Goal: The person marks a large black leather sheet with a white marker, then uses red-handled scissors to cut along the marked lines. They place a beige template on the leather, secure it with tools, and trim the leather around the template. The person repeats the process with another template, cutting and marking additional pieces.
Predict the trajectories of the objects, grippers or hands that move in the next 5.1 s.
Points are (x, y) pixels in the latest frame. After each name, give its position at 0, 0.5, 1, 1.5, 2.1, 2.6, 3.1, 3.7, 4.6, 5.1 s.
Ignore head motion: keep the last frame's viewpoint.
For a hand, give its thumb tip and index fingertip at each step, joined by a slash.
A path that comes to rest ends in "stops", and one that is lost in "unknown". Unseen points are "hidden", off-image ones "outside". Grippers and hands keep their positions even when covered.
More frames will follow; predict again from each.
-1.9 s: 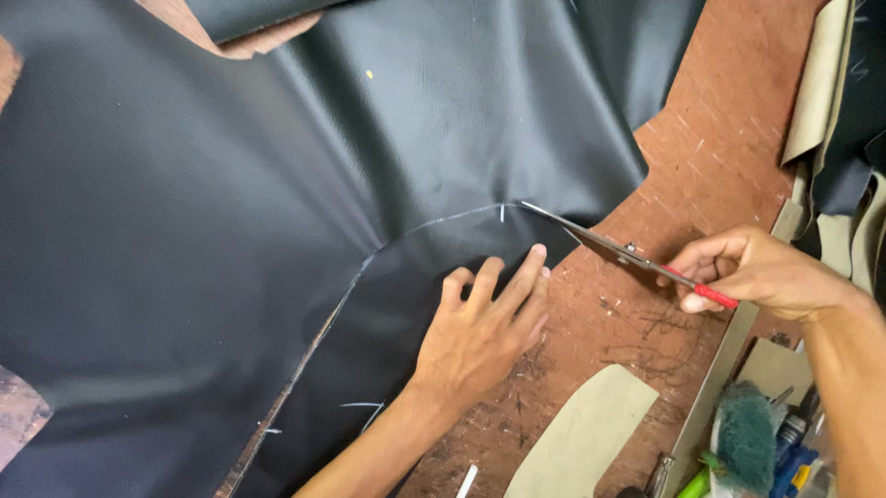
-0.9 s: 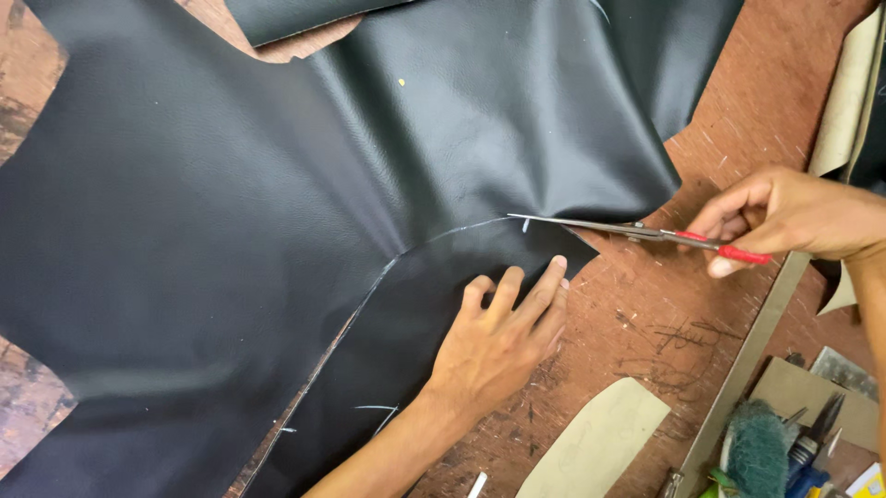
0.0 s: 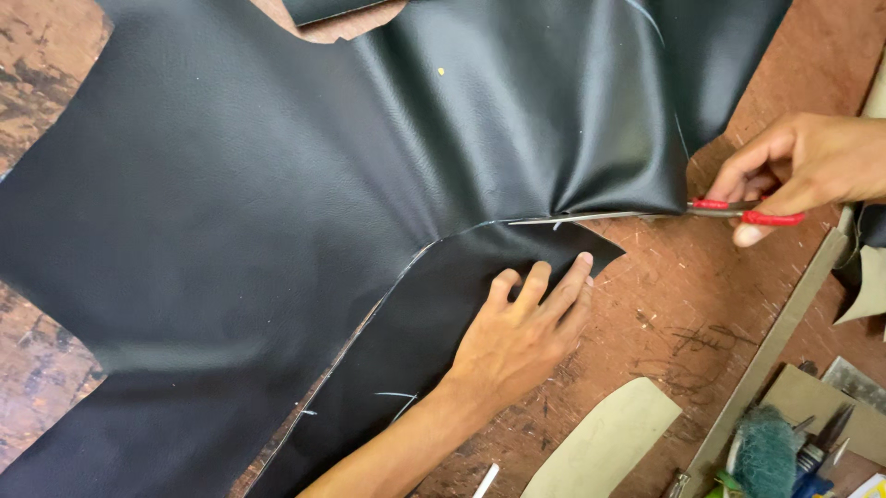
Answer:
red-handled scissors: (667, 212) (659, 210) (654, 211) (640, 208) (650, 199) (656, 222) (685, 388) (628, 435) (623, 481) (623, 481)
curved black leather panel marked 7: (397, 357) (397, 357) (397, 357) (397, 357) (397, 357) (397, 357) (397, 357) (397, 357) (396, 371) outside
left hand: (571, 327)/(583, 279) (568, 325)/(582, 280) (565, 322)/(583, 279) (565, 323)/(582, 283) (565, 321)/(580, 285) (559, 325)/(581, 286) (389, 362)/(387, 317) (192, 426)/(212, 358) (195, 469)/(224, 390) (200, 445)/(231, 371)
right hand: (741, 240)/(718, 214) (741, 227)/(711, 204) (730, 229)/(706, 202) (716, 228)/(686, 204) (732, 211)/(702, 189) (744, 247)/(706, 213) (640, 424)/(650, 416) (575, 422)/(594, 430) (368, 461)/(400, 462) outside

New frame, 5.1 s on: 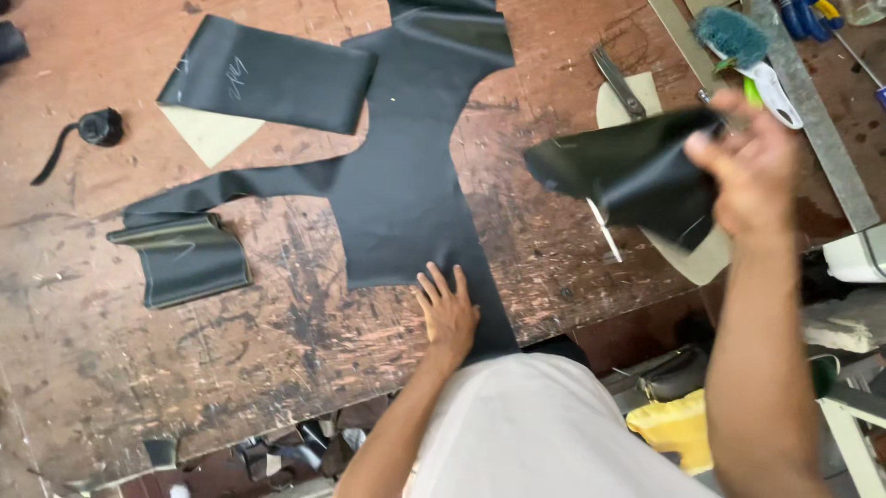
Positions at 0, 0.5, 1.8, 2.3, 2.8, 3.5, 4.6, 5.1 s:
large black leather sheet: (401, 159) (401, 159) (401, 159) (401, 159) (401, 159) (401, 159) (373, 112) (387, 89)
curved black leather panel marked 7: (644, 173) (794, 33) (729, 75) stops
long beige template: (671, 228) (671, 228) (663, 267) (434, 235) (427, 214) (435, 220) (434, 198) (449, 195)
left hand: (476, 305)/(454, 265) (511, 334)/(490, 310) (595, 196)/(597, 182) (401, 169)/(378, 149) (398, 164)/(380, 155) (405, 170)/(372, 157) (425, 78)/(412, 63) outside
right hand: (694, 148)/(723, 104) (817, 50)/(873, 0) (666, 267)/(643, 231) (475, 276)/(473, 265) (484, 291)/(494, 271) (491, 300)/(507, 278) (487, 281)/(500, 263) unknown

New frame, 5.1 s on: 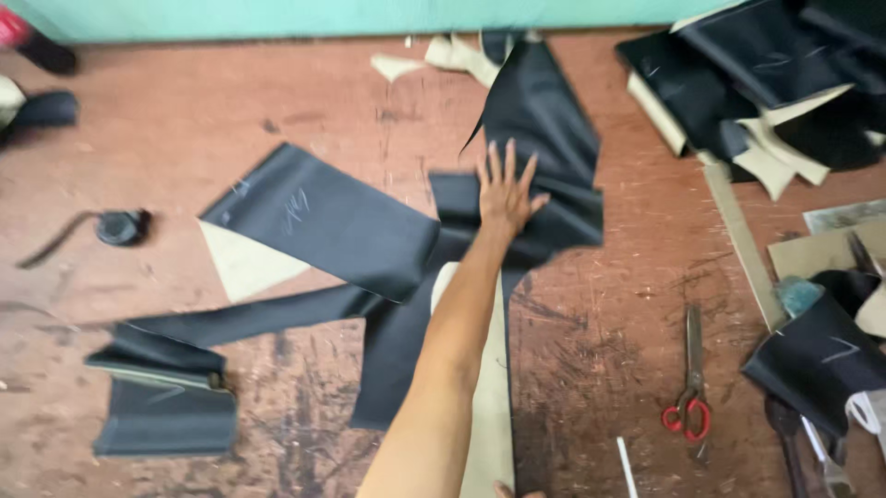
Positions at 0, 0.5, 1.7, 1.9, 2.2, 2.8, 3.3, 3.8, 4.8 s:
large black leather sheet: (450, 256) (461, 251) (432, 277) stops
left hand: (556, 196)/(540, 144) (564, 180)/(541, 130) (448, 486)/(424, 465) (451, 490)/(439, 486) outside outside outside outside (477, 455)/(467, 405)

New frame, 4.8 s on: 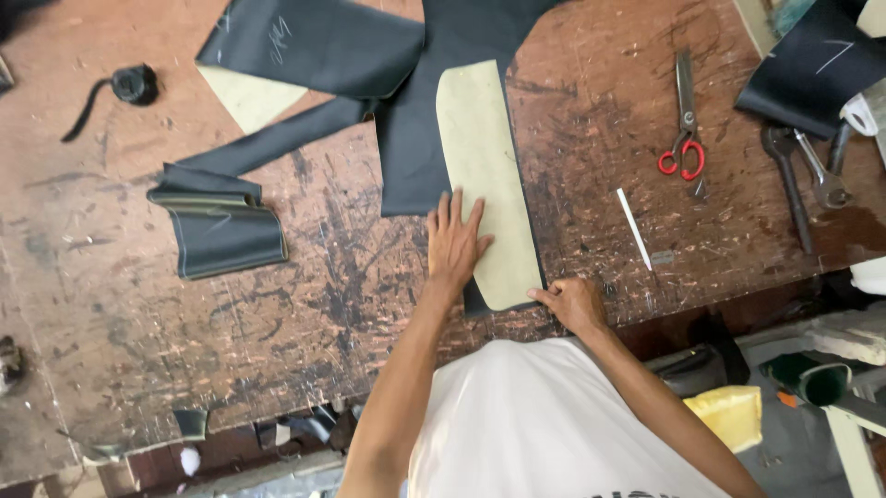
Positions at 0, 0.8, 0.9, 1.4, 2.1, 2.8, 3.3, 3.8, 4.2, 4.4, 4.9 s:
black ratchet wrench: (789, 184) (789, 184) (789, 184) (789, 184) (789, 184) (789, 184) (789, 184) (797, 173) (716, 203) (578, 171) (480, 130)
left hand: (491, 238)/(475, 197) (500, 225)/(478, 173) (498, 224)/(476, 172) (500, 226)/(478, 174) (499, 225)/(479, 174) (504, 226)/(483, 172) (498, 225)/(478, 174) (487, 232)/(459, 160) (489, 229)/(455, 160) (491, 229)/(456, 159) (497, 230)/(461, 161)
right hand: (529, 293)/(554, 308) (529, 294)/(550, 304) (529, 295)/(551, 306) (527, 294)/(550, 305) (527, 292)/(553, 307) (527, 297)/(556, 309) (535, 289)/(558, 301) (790, 176)/(825, 157) (707, 201)/(716, 190) (565, 166)/(572, 155) (463, 125)/(477, 112)

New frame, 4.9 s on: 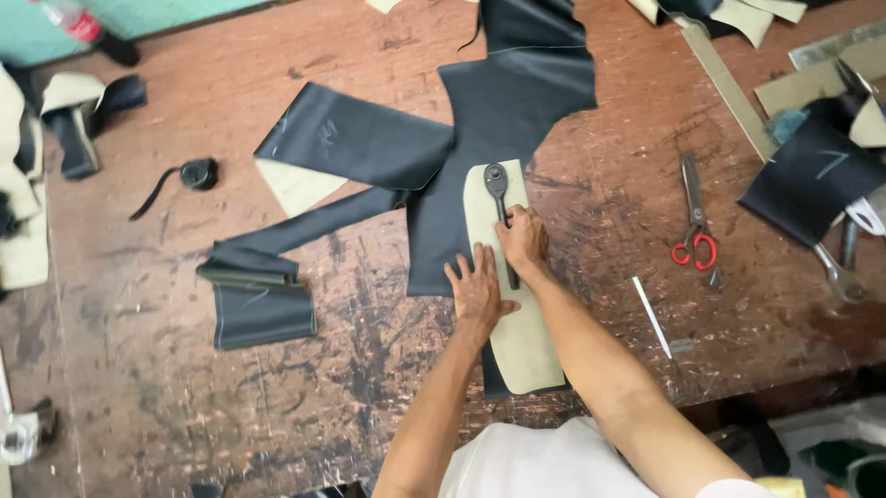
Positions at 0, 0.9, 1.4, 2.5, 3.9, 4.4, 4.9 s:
red-handled scissors: (695, 219) (695, 219) (695, 219) (695, 219) (681, 212) (677, 231) (672, 253)
silver ratchet wrench: (836, 273) (825, 265) (669, 328) (512, 298) stops
left hand: (517, 311)/(484, 246) (502, 311)/(472, 249) (514, 362)/(484, 303) (491, 391)/(463, 358) unknown
right hand: (487, 217)/(500, 206) (812, 260)/(823, 246) (680, 360)/(683, 347) (722, 344)/(732, 343) (656, 245)/(676, 234) unknown

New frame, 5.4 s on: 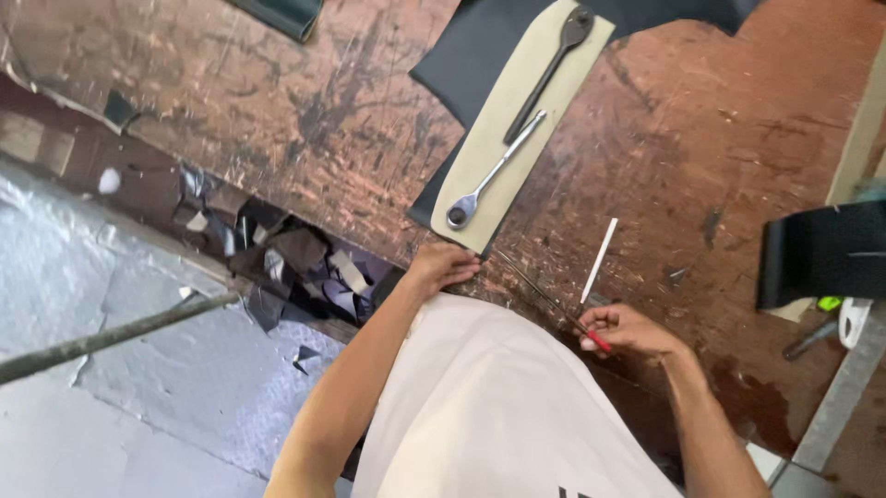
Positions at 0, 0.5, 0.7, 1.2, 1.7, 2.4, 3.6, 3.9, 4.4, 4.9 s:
red-handled scissors: (556, 307) (536, 290) (524, 282) (522, 281) (523, 278) (511, 273) (492, 269) (511, 288) (467, 270) (458, 260)
left hand: (468, 251)/(473, 253) (469, 256)/(473, 262) (465, 254)/(470, 259) (469, 255)/(472, 262) (469, 254)/(473, 261) (467, 257)/(471, 262) (413, 269)/(414, 274) (383, 239)/(385, 235) (424, 228)/(426, 233) (424, 229)/(426, 234)
right hand: (587, 343)/(581, 334) (574, 316)/(567, 311) (564, 306)/(557, 301) (558, 307)/(554, 305) (560, 307)/(556, 305) (545, 299)/(543, 295) (526, 293)/(526, 289) (538, 317)/(537, 312) (489, 310)/(489, 305) (482, 302)/(481, 297)

